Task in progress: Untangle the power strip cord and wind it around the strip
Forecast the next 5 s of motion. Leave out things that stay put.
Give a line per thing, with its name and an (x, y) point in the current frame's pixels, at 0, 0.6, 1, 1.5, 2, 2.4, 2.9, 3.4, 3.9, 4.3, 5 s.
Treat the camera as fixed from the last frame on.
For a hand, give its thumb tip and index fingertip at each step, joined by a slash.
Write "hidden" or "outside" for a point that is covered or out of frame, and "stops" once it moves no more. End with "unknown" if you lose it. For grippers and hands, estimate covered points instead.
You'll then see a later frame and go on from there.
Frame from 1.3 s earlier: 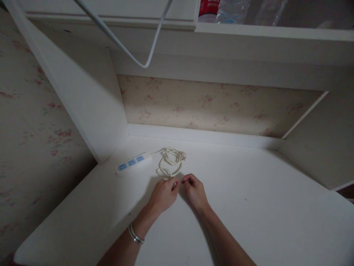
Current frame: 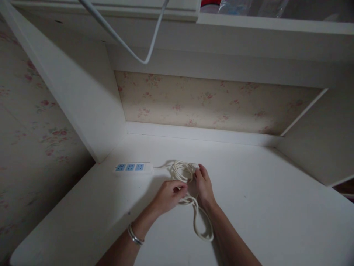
left hand: (186, 187)/(188, 189) (177, 174)/(177, 168) (172, 174)/(174, 172) (175, 177)/(177, 173) (175, 175)/(176, 172) (176, 176)/(177, 172) (179, 176)/(178, 172) (174, 170)/(175, 171) (176, 174)/(175, 171) (176, 173)/(173, 173) (168, 168)/(165, 169)
right hand: (197, 169)/(198, 165) (193, 171)/(192, 166) (186, 180)/(187, 175) (186, 182)/(188, 167) (185, 179)/(185, 168) (186, 175)/(185, 170) (187, 176)/(187, 174) (186, 177)/(188, 176) (189, 173)/(192, 171) (191, 176)/(191, 180) (197, 170)/(195, 173)

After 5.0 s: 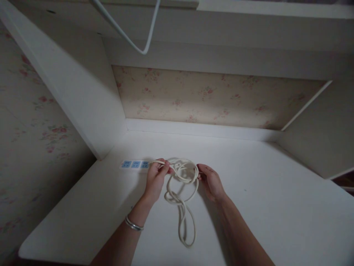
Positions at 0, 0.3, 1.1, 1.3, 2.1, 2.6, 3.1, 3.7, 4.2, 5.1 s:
white power strip with blue sockets and cord: (137, 164) (136, 163) (136, 163) (136, 163) (137, 161) (138, 160) (138, 160) (142, 159) stops
left hand: (170, 163)/(167, 164) (169, 162)/(166, 163) (183, 175)/(183, 176) (183, 174)/(183, 175) (184, 176)/(182, 175) (184, 175)/(179, 173) (161, 161)/(163, 167) (168, 164)/(169, 169) (176, 167)/(176, 171) (173, 169)/(175, 169)
right hand: (199, 165)/(196, 168) (192, 169)/(192, 177) (194, 171)/(192, 174) (194, 170)/(193, 174) (183, 177)/(179, 178) (191, 169)/(186, 167) (190, 171)/(189, 177) (182, 179)/(184, 188) (190, 168)/(185, 174) (223, 158)/(217, 158)

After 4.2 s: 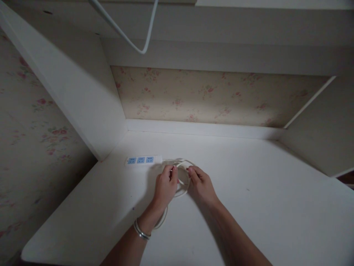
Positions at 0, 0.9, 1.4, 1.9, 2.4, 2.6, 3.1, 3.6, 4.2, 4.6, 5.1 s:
left hand: (176, 167)/(176, 171) (173, 169)/(175, 169) (176, 171)/(176, 171) (182, 177)/(181, 173) (186, 178)/(189, 177) (185, 177)/(187, 176) (180, 168)/(183, 171) (172, 165)/(179, 163) (171, 166)/(179, 163) (174, 167)/(177, 162) (167, 164)/(168, 156)
right hand: (190, 168)/(186, 174) (224, 158)/(218, 158) (217, 158)/(216, 159) (211, 164)/(213, 158) (188, 169)/(185, 171) (191, 167)/(188, 170) (194, 166)/(194, 160) (194, 169)/(191, 164) (196, 171)/(192, 165) (198, 168)/(195, 166) (200, 170)/(196, 166)

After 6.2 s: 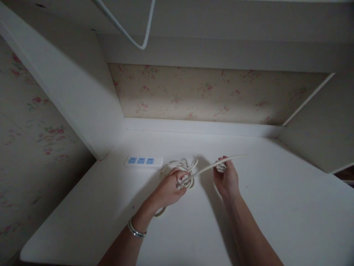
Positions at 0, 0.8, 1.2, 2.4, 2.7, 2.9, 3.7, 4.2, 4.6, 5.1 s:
left hand: (186, 189)/(191, 175) (177, 167)/(177, 163) (173, 165)/(171, 159) (175, 165)/(171, 157) (171, 165)/(171, 165) (175, 173)/(179, 172) (180, 173)/(181, 174) (165, 161)/(164, 169) (163, 158)/(165, 165) (160, 157)/(161, 161)
right hand: (228, 156)/(225, 158) (221, 159)/(221, 157) (219, 157)/(217, 156) (208, 164)/(209, 169) (212, 162)/(211, 163) (202, 166)/(201, 168) (190, 172)/(188, 167) (205, 160)/(203, 161) (203, 163)/(204, 159) (180, 212)/(176, 200)

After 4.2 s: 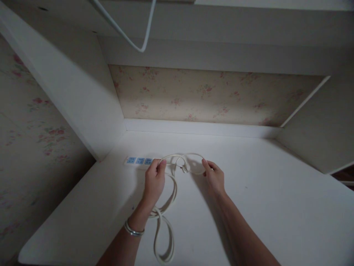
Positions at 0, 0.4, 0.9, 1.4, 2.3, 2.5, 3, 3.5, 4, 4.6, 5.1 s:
left hand: (164, 161)/(163, 170) (162, 159)/(164, 166) (159, 158)/(160, 161) (162, 158)/(161, 162) (184, 176)/(186, 174) (191, 182)/(190, 182) (175, 169)/(177, 173) (160, 161)/(164, 164) (170, 164)/(172, 168) (165, 168)/(163, 167) (175, 177)/(171, 175)
right hand: (204, 161)/(202, 162) (202, 164)/(203, 160) (179, 212)/(175, 200) (197, 177)/(190, 174) (188, 178)/(184, 171) (186, 180)/(184, 170) (192, 171)/(190, 174) (216, 163)/(215, 168) (243, 158)/(239, 159) (255, 159)/(252, 160) unknown

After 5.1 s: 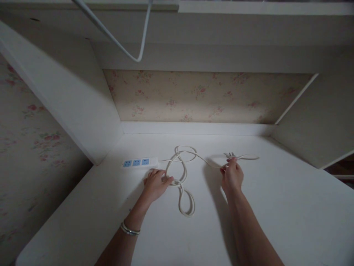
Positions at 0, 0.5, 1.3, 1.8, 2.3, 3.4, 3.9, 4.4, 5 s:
left hand: (172, 177)/(168, 176) (175, 181)/(171, 177) (170, 172)/(171, 178) (179, 181)/(188, 175) (177, 186)/(189, 184) (178, 177)/(184, 172) (177, 170)/(175, 179) unknown

